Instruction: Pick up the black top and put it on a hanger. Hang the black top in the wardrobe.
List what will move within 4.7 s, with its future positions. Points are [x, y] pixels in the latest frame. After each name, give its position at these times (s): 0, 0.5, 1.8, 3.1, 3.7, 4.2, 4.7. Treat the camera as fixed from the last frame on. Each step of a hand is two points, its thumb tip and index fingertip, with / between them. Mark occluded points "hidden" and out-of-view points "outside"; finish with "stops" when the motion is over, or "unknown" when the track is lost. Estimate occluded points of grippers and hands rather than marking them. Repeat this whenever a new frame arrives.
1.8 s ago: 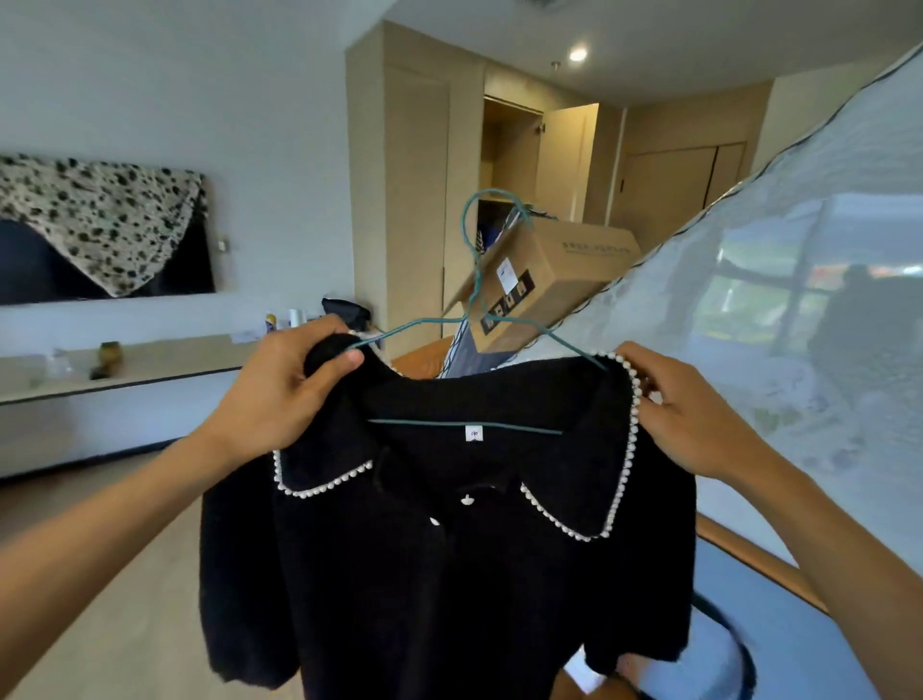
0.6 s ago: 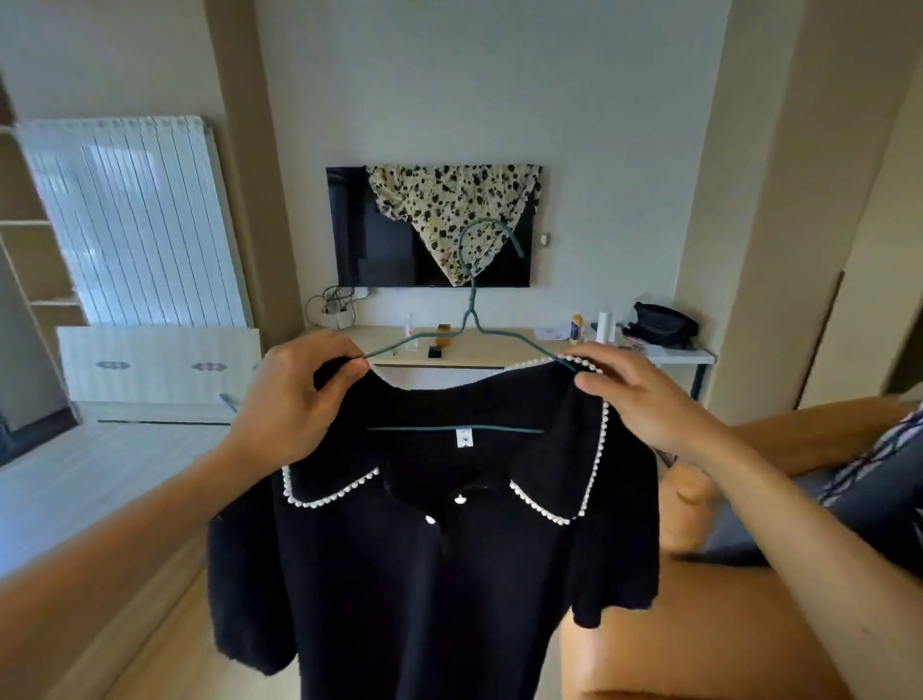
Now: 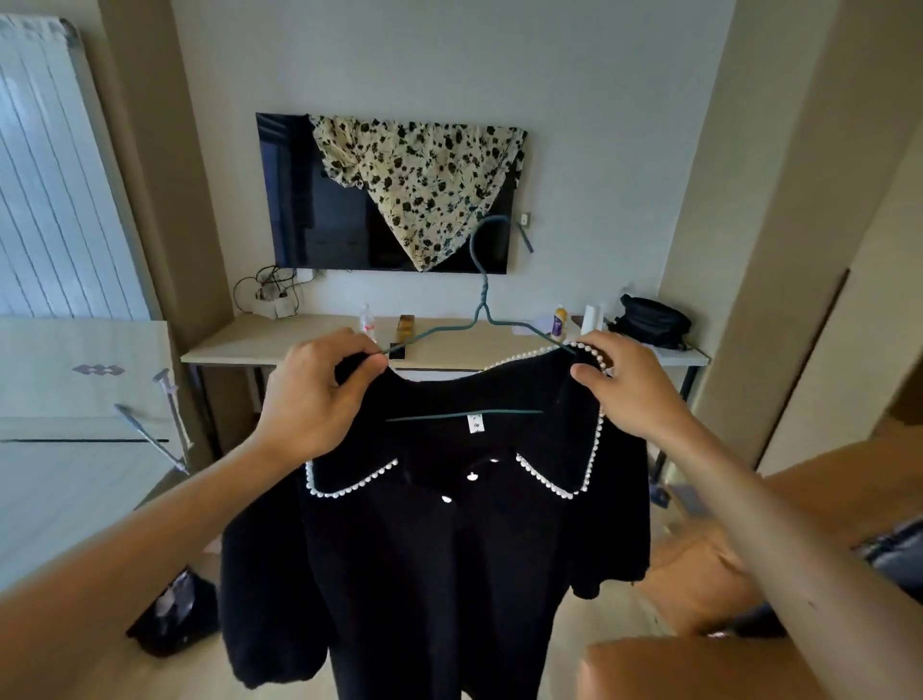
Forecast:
black pearl-trimmed top on a teal hanger: [444, 520] [484, 387] [691, 302] [908, 314] outside outside outside
left hand: [385, 352]/[386, 363] [481, 303]/[481, 308] [711, 274]/[701, 275] outside outside outside outside
right hand: [571, 365]/[565, 339] [585, 329]/[586, 315] [736, 292]/[767, 285] outside outside outside outside

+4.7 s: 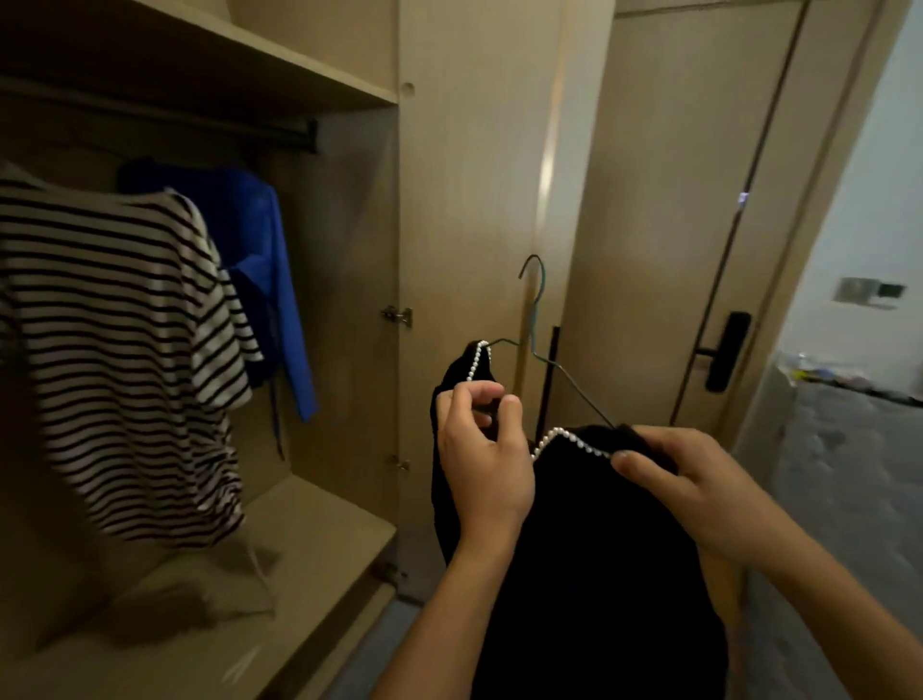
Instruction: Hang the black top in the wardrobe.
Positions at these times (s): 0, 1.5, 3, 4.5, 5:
black pearl-trimmed top on a teal hanger: [584, 563] [347, 267] hidden hidden [334, 287]
light wood wardrobe door: [139, 432] [139, 432] [139, 432] [107, 184] [204, 142]
left hand: [509, 393]/[509, 393] [335, 213]/[340, 217] [227, 172]/[221, 167] [264, 113]/outside [311, 169]/[317, 78]
right hand: [614, 454]/[609, 476] [335, 189]/[344, 205] [173, 243]/[160, 225] [316, 531]/[276, 505] [310, 331]/[295, 277]

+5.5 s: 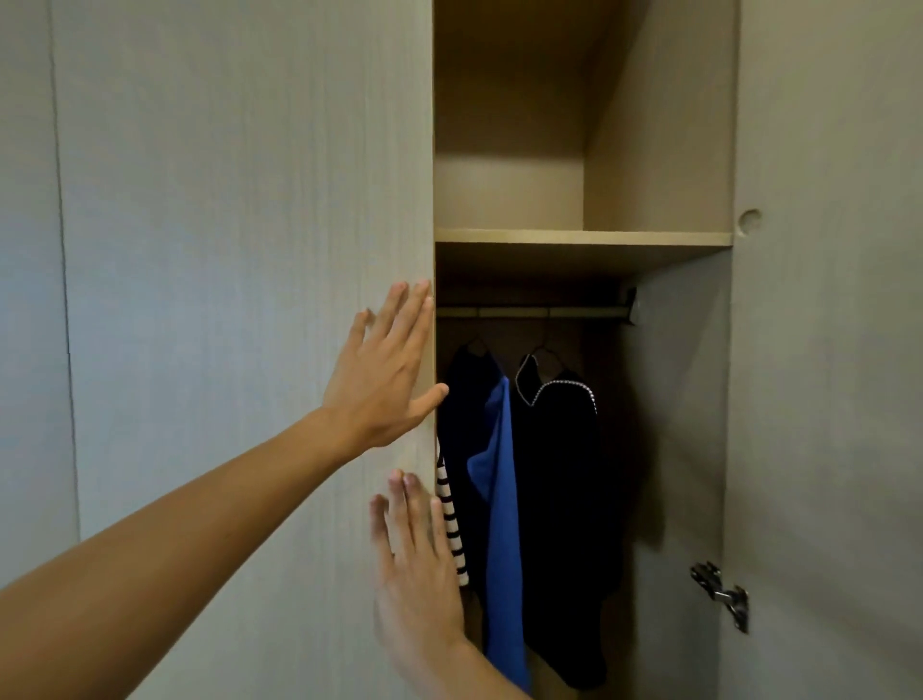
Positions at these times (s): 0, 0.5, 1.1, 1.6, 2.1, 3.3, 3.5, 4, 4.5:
light wood wardrobe door: [252, 346] [250, 329] [300, 427] stops
light wood wardrobe door: [829, 361] [829, 361] [829, 361] [829, 361] outside [638, 432] [611, 407] [603, 400] [600, 435]
left hand: [449, 378]/[424, 295] [448, 372]/[432, 301] [508, 372]/[483, 312] outside outside [610, 452]/[612, 349] [541, 443]/[545, 355] [504, 426]/[509, 353] [497, 425]/[506, 354]
right hand: [382, 616]/[388, 503] [392, 546]/[392, 464] [485, 523]/[508, 469] outside outside outside/[556, 588] [477, 645]/[495, 537] [451, 599]/[462, 505] [439, 594]/[459, 497]

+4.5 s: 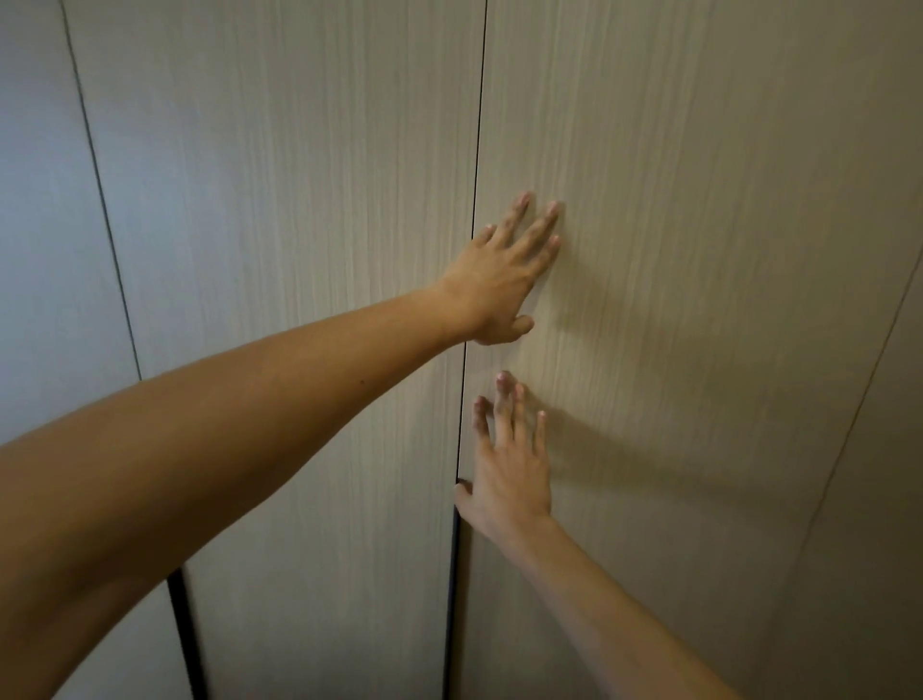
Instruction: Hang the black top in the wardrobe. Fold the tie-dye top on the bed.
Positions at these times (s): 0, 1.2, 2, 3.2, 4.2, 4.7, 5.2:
left hand: [533, 316]/[555, 231] outside outside outside unknown
right hand: [450, 479]/[482, 390] outside outside outside unknown

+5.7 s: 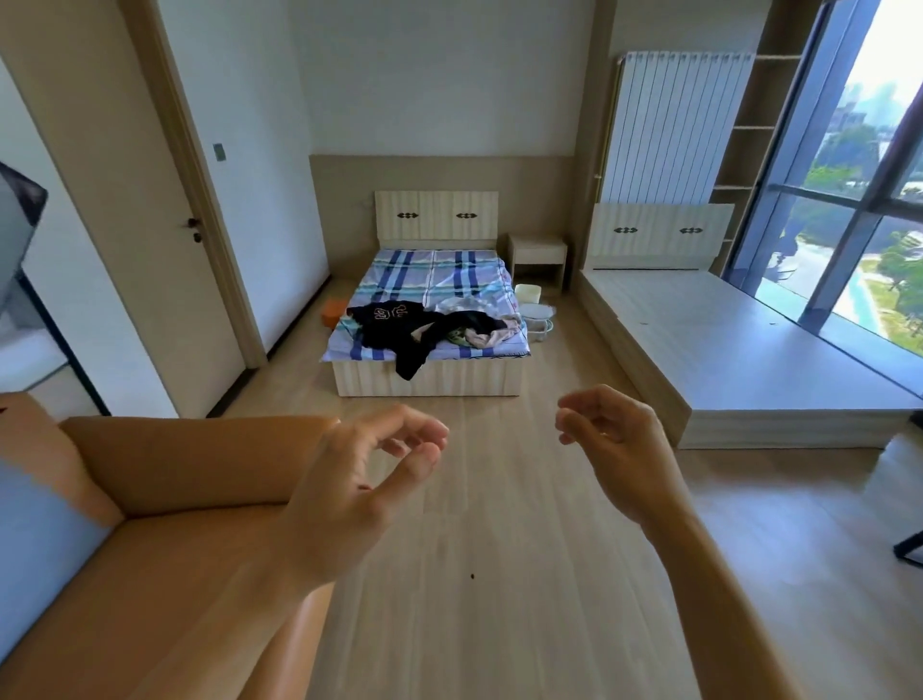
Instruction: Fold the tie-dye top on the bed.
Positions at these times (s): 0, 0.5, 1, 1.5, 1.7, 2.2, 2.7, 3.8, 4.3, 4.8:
bunch of black, pink and green clothes: [473, 329] [473, 329] [473, 329] [473, 329] [473, 329] [473, 329] [473, 329] [475, 308] [439, 311] [404, 314]
left hand: [437, 441]/[454, 443] [441, 271]/[447, 278] [435, 222]/[441, 226] [463, 213]/[467, 215] [464, 206]/[467, 209] [468, 202]/[471, 206] [478, 221]/[479, 225] [460, 315]/[466, 317] unknown
right hand: [556, 410]/[556, 406] [497, 277]/[496, 277] [477, 235]/[476, 235] [483, 219]/[482, 219] [483, 213]/[483, 214] [485, 212]/[484, 213] [489, 228]/[488, 227] [489, 323]/[494, 313] [469, 318]/[473, 308] [459, 327]/[452, 312]

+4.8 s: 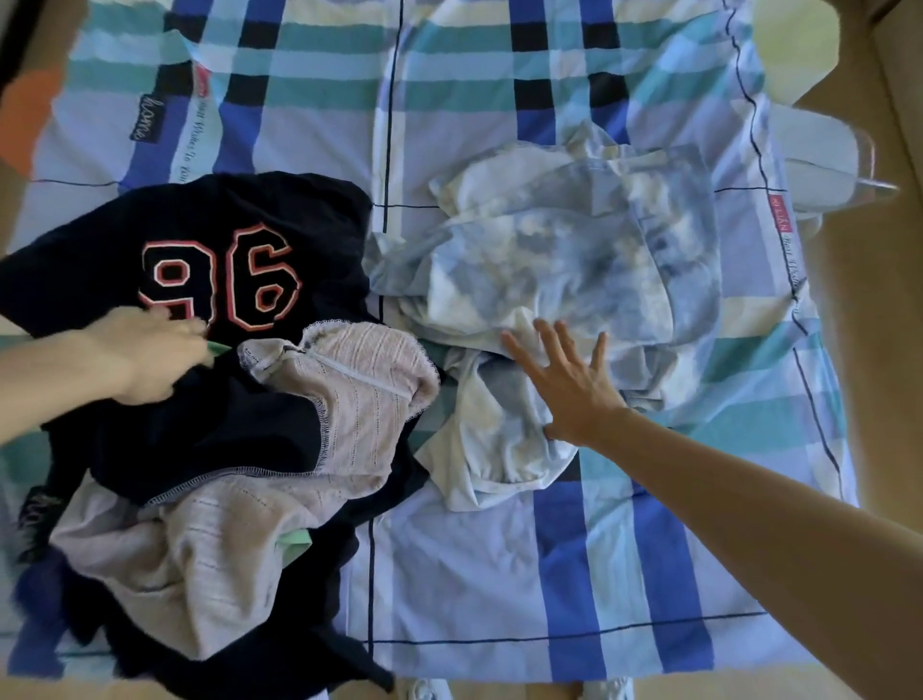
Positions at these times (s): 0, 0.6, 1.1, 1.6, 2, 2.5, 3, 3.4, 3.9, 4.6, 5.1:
bunch of black, pink and green clothes: [238, 469] [178, 563] [178, 563] hidden hidden hidden hidden hidden hidden hidden hidden
blue and white tie-dye top: [555, 281] [547, 292] outside hidden hidden hidden hidden hidden hidden hidden hidden
left hand: [157, 380]/[209, 367] [468, 458]/[484, 367] unknown
right hand: [543, 436]/[516, 333] [591, 326]/[575, 339] unknown

